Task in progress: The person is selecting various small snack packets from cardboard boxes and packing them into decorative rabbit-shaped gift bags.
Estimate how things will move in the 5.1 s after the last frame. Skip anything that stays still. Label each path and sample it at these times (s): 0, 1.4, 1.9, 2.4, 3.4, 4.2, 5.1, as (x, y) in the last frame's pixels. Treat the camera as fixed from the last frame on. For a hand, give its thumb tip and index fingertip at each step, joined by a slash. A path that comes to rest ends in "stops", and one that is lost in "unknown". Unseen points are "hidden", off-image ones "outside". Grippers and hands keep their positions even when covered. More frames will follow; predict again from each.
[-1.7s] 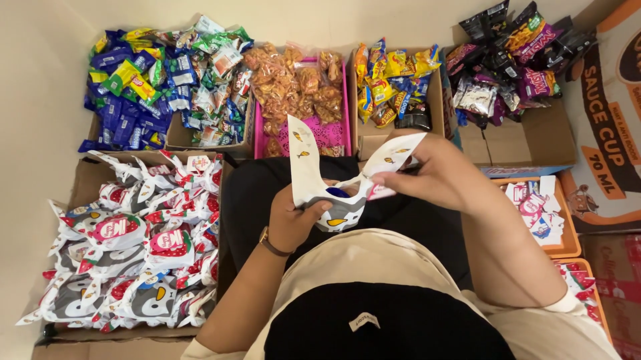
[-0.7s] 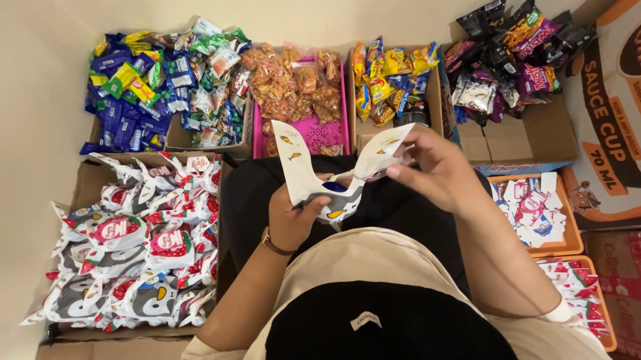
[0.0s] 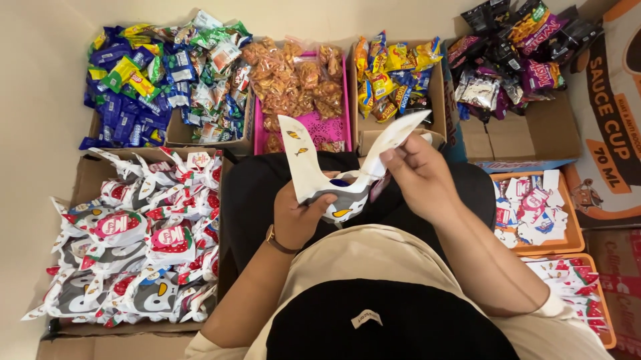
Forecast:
penguin gift bag with rabbit ears: (343, 200) (361, 196) (348, 192) (354, 188) (348, 204) (350, 192) (341, 206)
pink and white gift tag: (380, 186) (400, 186) (386, 183) (378, 203) (382, 210) hidden (367, 211)
left hand: (338, 197)/(330, 179) (323, 163)/(340, 166) (320, 175)/(313, 149) (346, 184)/(350, 134) (329, 172)/(332, 138) (331, 175)/(337, 169) (323, 177)/(332, 172)
right hand: (378, 150)/(372, 150) (402, 139)/(396, 142) (368, 146)/(361, 140) (355, 168)/(353, 170) (377, 185)/(348, 187) (365, 177)/(360, 176) (361, 206)/(355, 203)

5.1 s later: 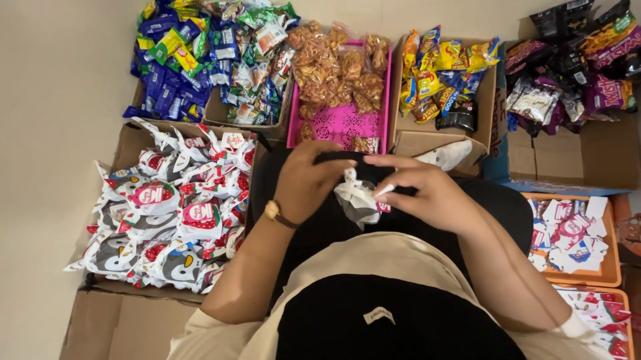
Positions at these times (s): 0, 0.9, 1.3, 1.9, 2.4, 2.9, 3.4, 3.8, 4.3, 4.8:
penguin gift bag with rabbit ears: (359, 198) (363, 208) (347, 200) (312, 201) (216, 249) (214, 237) stops
pink and white gift tag: (384, 206) (382, 202) (379, 200) (334, 191) (204, 217) (207, 214) stops
left hand: (344, 167)/(352, 163) (363, 184)/(369, 176) (345, 190)/(348, 176) (305, 190)/(298, 175) (196, 241)/(196, 256) (219, 243)/(179, 229) (242, 187)/(215, 163) (282, 174)/(262, 162) (286, 175)/(265, 162) (288, 176)/(267, 163)
right hand: (378, 201)/(373, 196) (354, 182)/(363, 123) (369, 202)/(360, 168) (325, 223)/(325, 175) (417, 168)/(414, 154) (523, 157)/(524, 149) (595, 237)/(590, 232) (541, 301)/(561, 316) (544, 298)/(552, 313) (561, 309)/(570, 323)

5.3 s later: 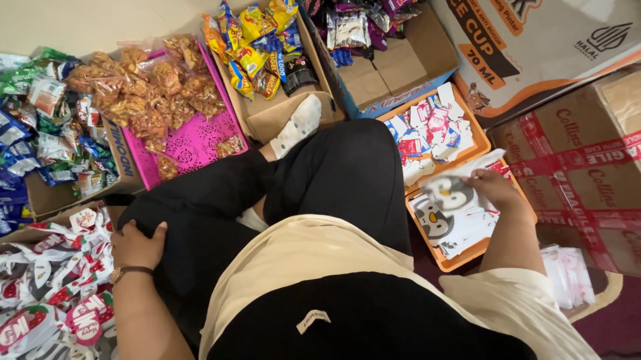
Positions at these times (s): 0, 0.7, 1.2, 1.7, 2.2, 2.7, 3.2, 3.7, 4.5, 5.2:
penguin gift bag with rabbit ears: (456, 193) (337, 130) (288, 161) (296, 163) (250, 179) (221, 227) (221, 217) (225, 216) (227, 203) (227, 222)
left hand: (161, 225)/(131, 224) (241, 196)/(227, 161) (301, 190)/(286, 166) (301, 179)/(298, 175) (244, 148)/(225, 117) (213, 170)/(215, 151) (210, 180)/(222, 155) (204, 188)/(216, 154) (196, 193)/(207, 150) (216, 193)/(219, 180)
right hand: (467, 180)/(471, 184) (342, 122)/(358, 127) (299, 152)/(306, 154) (299, 167)/(304, 165) (280, 189)/(269, 170) (313, 228)/(262, 223) (230, 209)/(215, 213) (234, 197)/(228, 196) (274, 236)/(257, 211) (261, 228)/(259, 243)

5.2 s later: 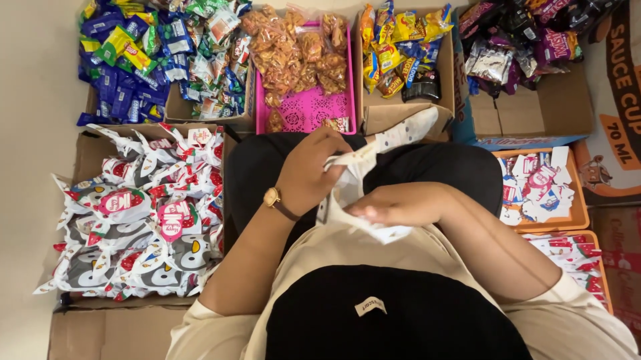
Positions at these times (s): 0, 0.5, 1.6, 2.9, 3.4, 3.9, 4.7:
penguin gift bag with rabbit ears: (348, 192) (344, 196) (329, 206) (267, 171) (270, 169) (279, 190) (286, 206)
clear packet of orange crackers: (311, 46) (311, 46) (311, 46) (316, 36) (318, 58) (298, 143) (270, 195)
left hand: (348, 165)/(351, 154) (339, 162)/(338, 155) (312, 193)/(327, 169) (252, 168)/(259, 142) (250, 168)/(256, 139) (248, 173)/(260, 150) (259, 189)/(267, 169)
right hand: (373, 210)/(353, 223) (417, 154)/(355, 212) (354, 228)/(348, 222) (313, 55)/(320, 52) (316, 76)/(329, 63) (326, 142)/(319, 122) (296, 201)/(285, 186)

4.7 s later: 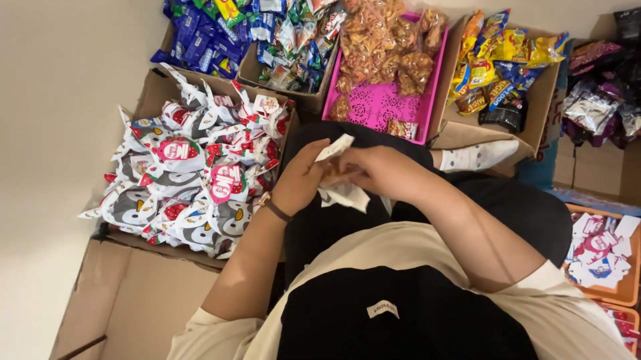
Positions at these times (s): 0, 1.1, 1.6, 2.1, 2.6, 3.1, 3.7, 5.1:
penguin gift bag with rabbit ears: (340, 185) (335, 182) (333, 183) (336, 193) (338, 186) (335, 148) (325, 141) (323, 190)
clear packet of orange crackers: (334, 170) hidden hidden hidden (332, 177) (327, 140) (312, 128) hidden
blue and white snack packet: (260, 29) (260, 29) (260, 29) (260, 29) (260, 29) (260, 29) (258, 35) (297, 173)
left hand: (319, 162)/(330, 144) (326, 191)/(327, 150) (326, 170)/(329, 144) (332, 168)/(323, 126) (336, 164)/(323, 122) (284, 109)/(279, 100) (267, 56)/(266, 39) (292, 191)/(295, 151)
right hand: (353, 183)/(345, 165) (354, 195)/(344, 190) (362, 194)/(341, 184) (352, 183)/(341, 185) (353, 185)/(341, 184) (351, 158)/(339, 149) (332, 153)/(321, 139) (338, 187)/(322, 178)

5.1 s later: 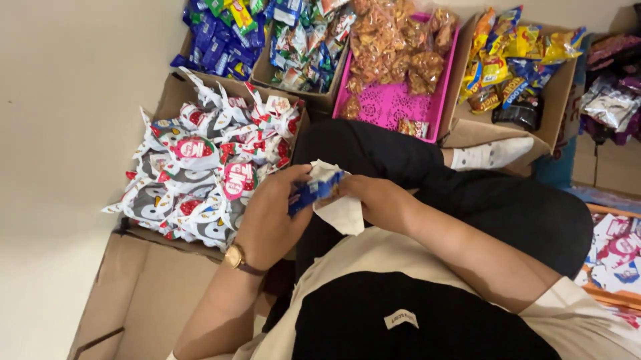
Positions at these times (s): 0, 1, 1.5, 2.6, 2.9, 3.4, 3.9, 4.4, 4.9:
penguin gift bag with rabbit ears: (337, 203) (328, 195) (327, 188) (332, 205) (333, 205) (344, 197) (349, 200) (348, 199) (336, 195)
clear packet of orange crackers: hidden (332, 184) (331, 200) hidden hidden hidden hidden hidden (336, 189)
blue and white snack packet: (314, 191) (318, 177) (323, 183) hidden hidden hidden hidden hidden (318, 185)
left hand: (307, 206)/(310, 166) (325, 187)/(308, 177) (328, 191)/(316, 174) (333, 197)/(335, 184) (338, 189)/(331, 177) (328, 183)/(334, 175) (331, 180)/(340, 172) (333, 190)/(344, 176) (322, 165)/(327, 162)
right hand: (352, 200)/(336, 190) (352, 219)/(338, 217) (348, 221)/(336, 218) (355, 215)/(345, 215) (355, 218)/(339, 210) (358, 222)/(352, 210) (360, 206)/(348, 206) (361, 207)/(345, 207) (348, 202)/(340, 203)

